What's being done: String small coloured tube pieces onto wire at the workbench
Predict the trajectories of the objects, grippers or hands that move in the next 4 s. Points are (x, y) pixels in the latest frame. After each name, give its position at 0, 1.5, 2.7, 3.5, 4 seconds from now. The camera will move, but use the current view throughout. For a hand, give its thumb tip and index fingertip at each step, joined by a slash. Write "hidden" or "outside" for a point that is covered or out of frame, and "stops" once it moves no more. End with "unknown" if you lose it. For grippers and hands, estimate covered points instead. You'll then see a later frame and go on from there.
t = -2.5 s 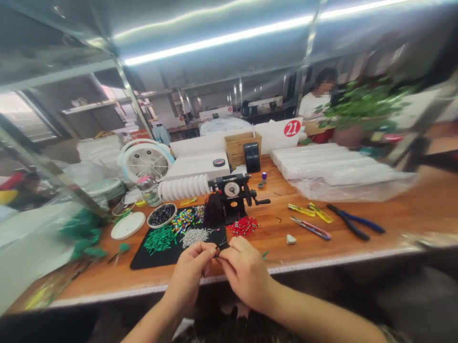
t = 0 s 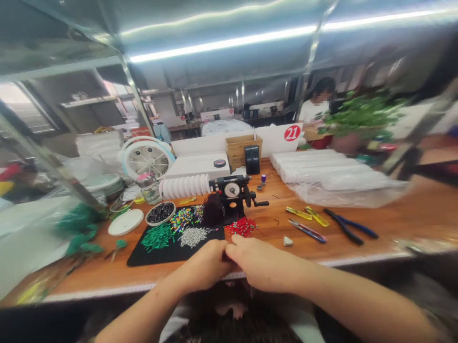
thin dark wire with tube pieces: hidden hidden (241, 253) (239, 252) (235, 243)
left hand: (235, 265)/(236, 271) (238, 265)/(237, 272) (239, 257)/(236, 256) (240, 248)/(237, 255) (233, 242)/(231, 245)
right hand: (248, 265)/(232, 263) (248, 270)/(231, 260) (241, 244)/(240, 250) (242, 240)/(240, 246) (238, 233)/(238, 238)

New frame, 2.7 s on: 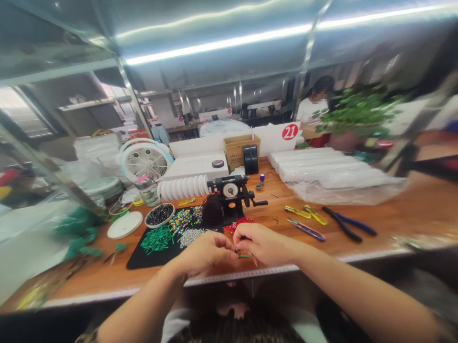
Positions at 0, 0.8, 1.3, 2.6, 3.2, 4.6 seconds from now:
thin dark wire with tube pieces: (240, 253) (238, 253) (234, 244) (233, 244) (233, 248) (234, 253)
left hand: (238, 257)/(236, 256) (239, 249)/(236, 256) (232, 242)/(230, 246) (231, 242)/(230, 245) (233, 245)/(231, 251) (240, 254)/(238, 260)
right hand: (240, 245)/(240, 250) (241, 240)/(239, 247) (237, 233)/(237, 239) (237, 245)/(238, 248) (237, 250)/(237, 252) (239, 253)/(237, 255)

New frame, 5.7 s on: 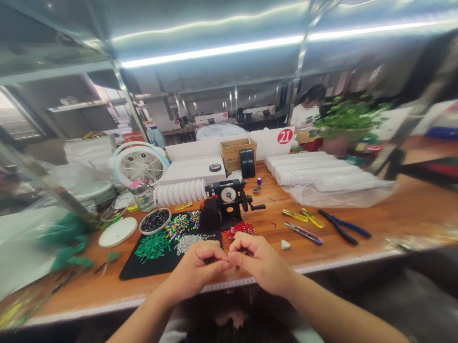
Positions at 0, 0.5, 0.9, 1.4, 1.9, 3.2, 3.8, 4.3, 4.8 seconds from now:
thin dark wire with tube pieces: (233, 259) (217, 273) (218, 271) (223, 278) (221, 310) (219, 281) (221, 271) stops
left hand: (232, 262)/(229, 270) (222, 289)/(215, 297) (222, 283)/(217, 282) (229, 294)/(224, 294) (232, 322)/(223, 342) (218, 284)/(218, 300) (220, 268)/(217, 277) (220, 269)/(217, 279) (222, 267)/(221, 273)
right hand: (227, 254)/(233, 261) (214, 283)/(224, 286) (216, 274)/(226, 276) (221, 285)/(230, 283) (226, 318)/(231, 321) (218, 287)/(220, 306) (222, 273)/(220, 283) (221, 273)/(221, 285) (222, 273)/(231, 286)

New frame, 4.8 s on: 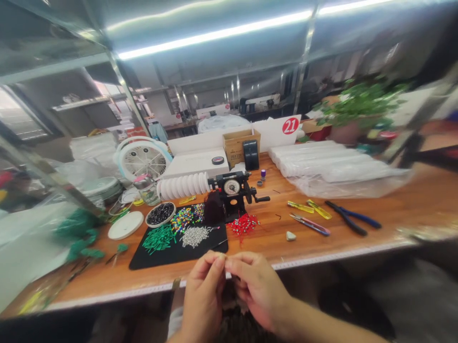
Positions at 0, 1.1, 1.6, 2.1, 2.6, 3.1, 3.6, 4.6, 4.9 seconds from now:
thin dark wire with tube pieces: (225, 259) (222, 260) (222, 267) (222, 271) stops
left hand: (225, 258)/(224, 264) (221, 258)/(220, 265) (220, 266)/(220, 274) (218, 266)/(218, 274) (220, 266)/(220, 280) (217, 264)/(219, 275) (218, 265)/(220, 276) (221, 266)/(221, 287) (219, 262)/(220, 278)
right hand: (225, 263)/(235, 276) (222, 263)/(224, 275) (224, 271)/(235, 283) (223, 270)/(227, 287) (223, 273)/(224, 291) (222, 273)/(223, 288) (223, 274)/(224, 290) (223, 272)/(225, 288) (224, 273)/(222, 282)

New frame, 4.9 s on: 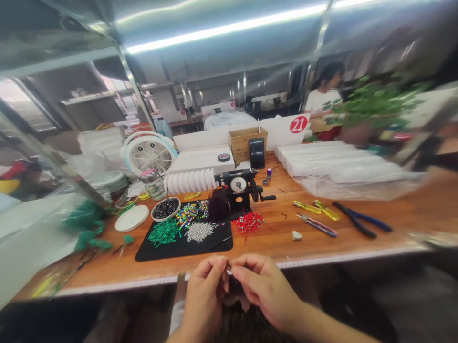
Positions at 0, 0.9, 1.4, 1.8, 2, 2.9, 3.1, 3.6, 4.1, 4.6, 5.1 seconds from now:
right hand: (231, 267)/(228, 277) (230, 266)/(231, 282) (230, 264)/(231, 279) (230, 266)/(228, 279) (231, 263)/(230, 277) (232, 265)/(233, 279) (232, 266)/(234, 281) (231, 263)/(232, 276) (236, 274)/(228, 278) (257, 255)/(246, 248) (230, 269)/(234, 271)

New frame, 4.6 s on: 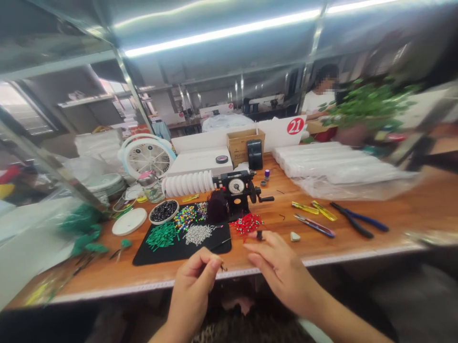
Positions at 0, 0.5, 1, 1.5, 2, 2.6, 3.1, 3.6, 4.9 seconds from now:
pliers with blue and black handles: (355, 217) (355, 217) (355, 217) (355, 217) (355, 217) (355, 217) (355, 217) (355, 217) (352, 204)
thin dark wire with tube pieces: (223, 266) (229, 268) (232, 268) (236, 270) (235, 267) (239, 266) (245, 265) (247, 274) (245, 239)
left hand: (220, 257)/(217, 274) (227, 259)/(224, 275) (229, 260)/(226, 276) (232, 264)/(232, 284) (229, 263)/(225, 279) (235, 260)/(231, 278) (239, 265)/(236, 281) (243, 273)/(241, 293) (247, 236)/(243, 237)
right hand: (255, 258)/(245, 251) (229, 272)/(232, 274) (232, 274)/(239, 278) (236, 264)/(241, 271) (240, 267)/(246, 271) (243, 265)/(241, 268) (248, 259)/(250, 270) (250, 292)/(254, 287) (354, 209)/(357, 216)

